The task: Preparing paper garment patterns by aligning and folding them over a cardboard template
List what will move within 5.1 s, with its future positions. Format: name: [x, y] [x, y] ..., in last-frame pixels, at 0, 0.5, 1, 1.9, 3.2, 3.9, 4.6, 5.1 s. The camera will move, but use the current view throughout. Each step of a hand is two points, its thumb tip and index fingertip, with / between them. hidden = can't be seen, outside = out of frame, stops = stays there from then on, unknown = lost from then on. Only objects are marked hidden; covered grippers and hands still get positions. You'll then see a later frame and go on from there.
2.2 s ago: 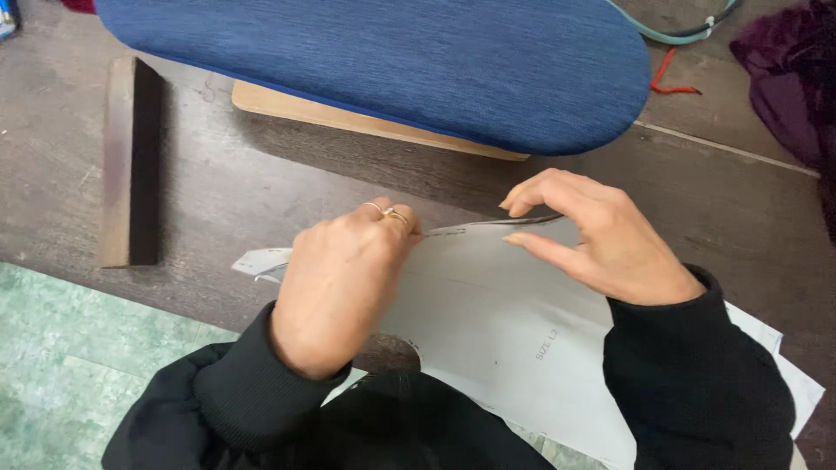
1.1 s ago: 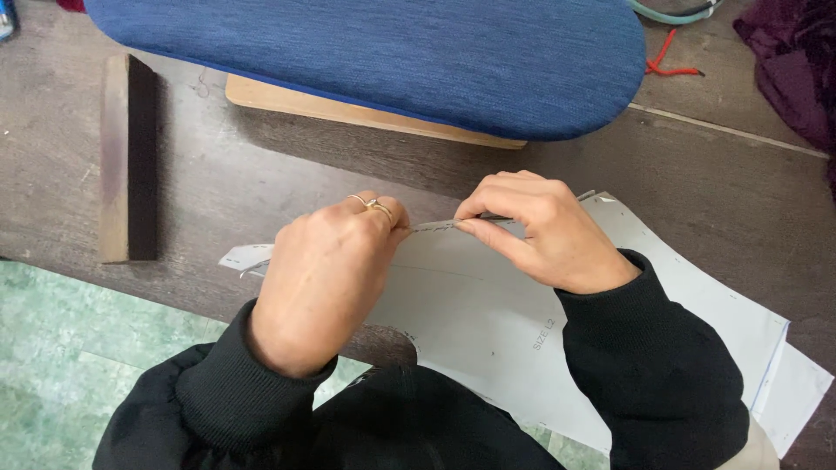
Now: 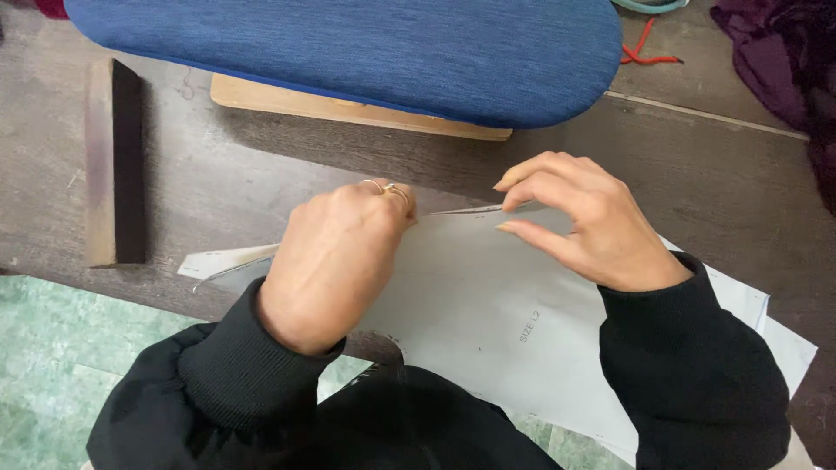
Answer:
left hand: [381, 226]/[390, 234] [374, 224]/[384, 232] [371, 224]/[381, 234] [368, 225]/[380, 234] [377, 222]/[376, 237] [369, 227]/[372, 242] [372, 220]/[371, 240] [395, 225]/[398, 226]
right hand: [502, 226]/[510, 211] [500, 218]/[507, 202] [485, 224]/[490, 209] [479, 225]/[486, 216] [474, 219]/[500, 226] [469, 220]/[494, 224] [473, 218]/[473, 222] [472, 217]/[466, 225]

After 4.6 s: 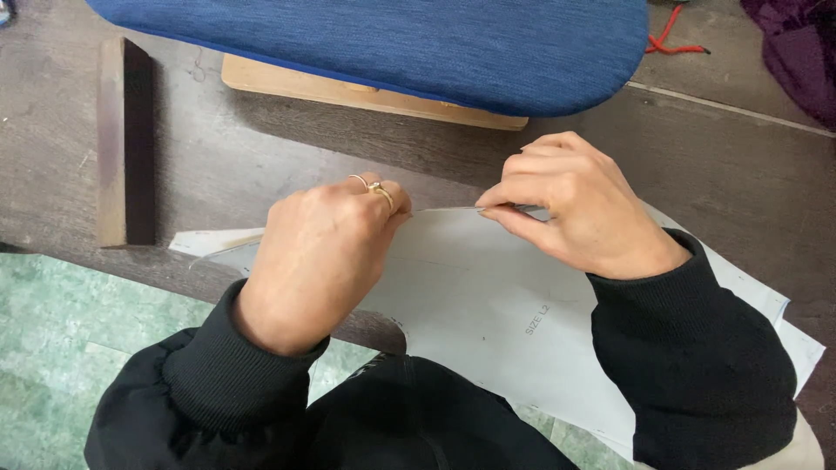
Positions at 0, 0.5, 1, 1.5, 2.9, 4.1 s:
left hand: [384, 209]/[382, 229] [407, 215]/[411, 215] [432, 229]/[438, 235] [406, 233]/[420, 242] [404, 231]/[414, 239] [390, 238]/[435, 226]
right hand: [487, 210]/[487, 213] [486, 208]/[480, 217] [522, 232]/[517, 182] [552, 217]/[555, 185] [556, 206]/[552, 205] [555, 259]/[575, 271]

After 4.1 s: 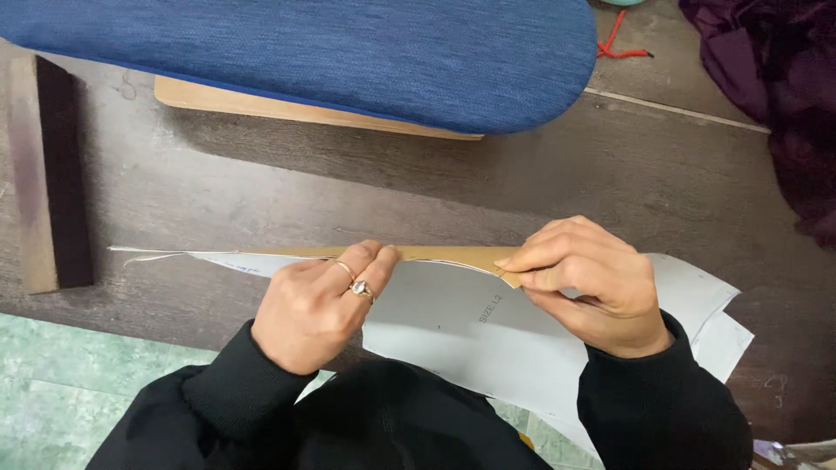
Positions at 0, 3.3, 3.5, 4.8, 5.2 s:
stack of white paper patterns: [477, 320] [707, 263] stops
left hand: [347, 267]/[393, 251] [567, 266]/[574, 267] [750, 338]/[758, 339] unknown
right hand: [513, 280]/[533, 292] outside outside outside outside

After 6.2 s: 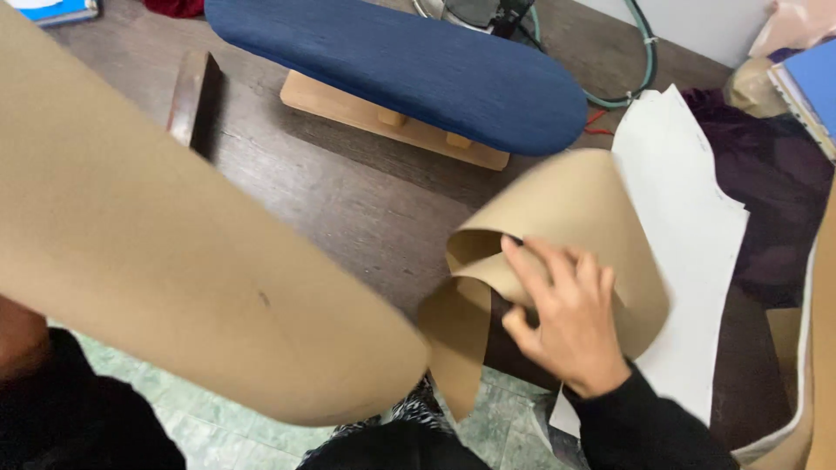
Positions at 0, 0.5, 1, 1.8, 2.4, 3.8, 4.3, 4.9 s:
brown paper pattern with pencil lines: [176, 248] [252, 244] [409, 235] [426, 280] [452, 297] [424, 264] [447, 263] [418, 245]
brown paper pattern with dart slit: [562, 248] [591, 156] [569, 274] [569, 263] [497, 229] [478, 200] [468, 166] [484, 181]
right hand: [516, 308]/[506, 243] [563, 351]/[562, 252] [492, 331]/[498, 307] [549, 285]/[549, 284] [566, 292]/[585, 293] [513, 246]/[518, 238] [528, 268]/[555, 268] [472, 206]/[484, 213]

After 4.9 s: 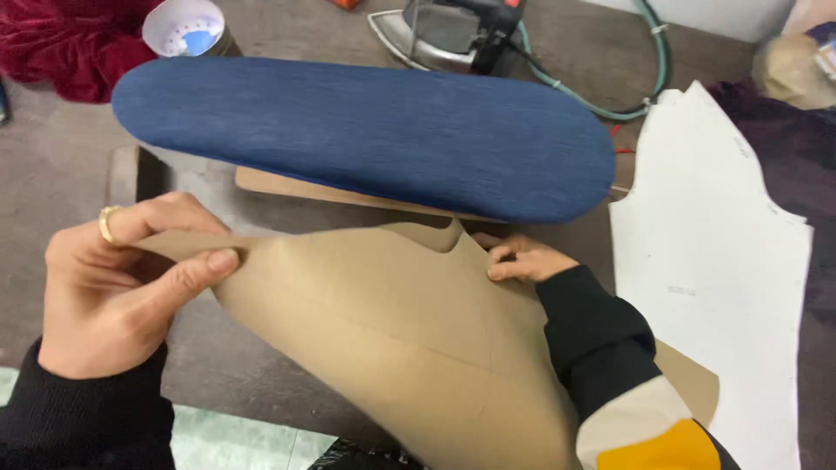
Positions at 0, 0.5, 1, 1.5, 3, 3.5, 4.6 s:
brown paper pattern with pencil lines: [431, 346] [541, 347] [534, 327] [507, 333] [475, 310] stops
brown paper pattern with dart slit: [503, 281] [576, 220] [535, 208] [474, 205] [482, 177] [504, 185] [466, 207]
left hand: [241, 262]/[234, 257] [197, 230]/[174, 213] [339, 219]/[339, 219] [371, 214]/[371, 218] [342, 171]/[344, 151] [345, 144]/[335, 118] [360, 191]/[361, 206]
right hand: [487, 278]/[501, 283] [689, 298]/[671, 292] [598, 245]/[612, 246] [487, 268]/[509, 248] [498, 251]/[534, 240] [512, 249]/[532, 252] [476, 250]/[533, 259]

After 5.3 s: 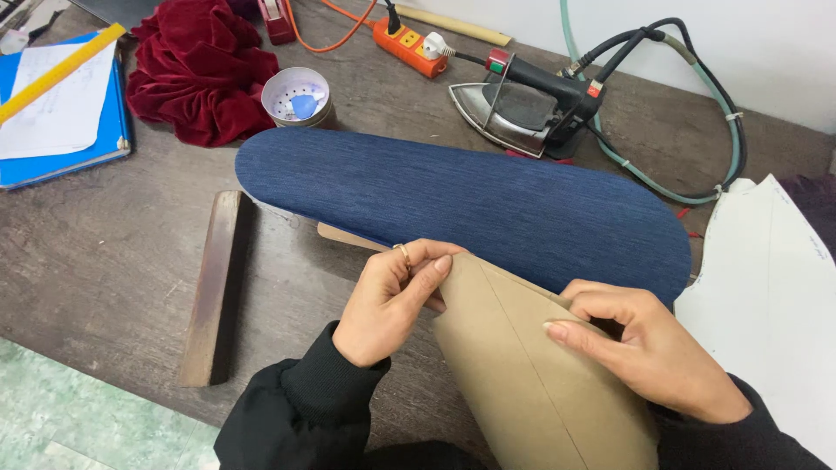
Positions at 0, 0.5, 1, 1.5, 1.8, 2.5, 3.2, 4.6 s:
brown paper pattern with pencil lines: [542, 385] [540, 387] [538, 392] [534, 387] [536, 387] [534, 389] [550, 401] [537, 395]
left hand: [446, 264]/[469, 260] [469, 289]/[469, 264] [470, 285]/[474, 267] [468, 277]/[477, 268] [469, 280]/[480, 269] [471, 278]/[477, 281] [461, 270]/[463, 274] [455, 277]/[456, 278]
right hand: [549, 328]/[600, 350] [550, 324]/[587, 354] [554, 330]/[590, 368] [556, 330]/[596, 366] [560, 332]/[582, 369] [562, 335]/[580, 372] [554, 334]/[568, 354] [555, 333]/[616, 356]

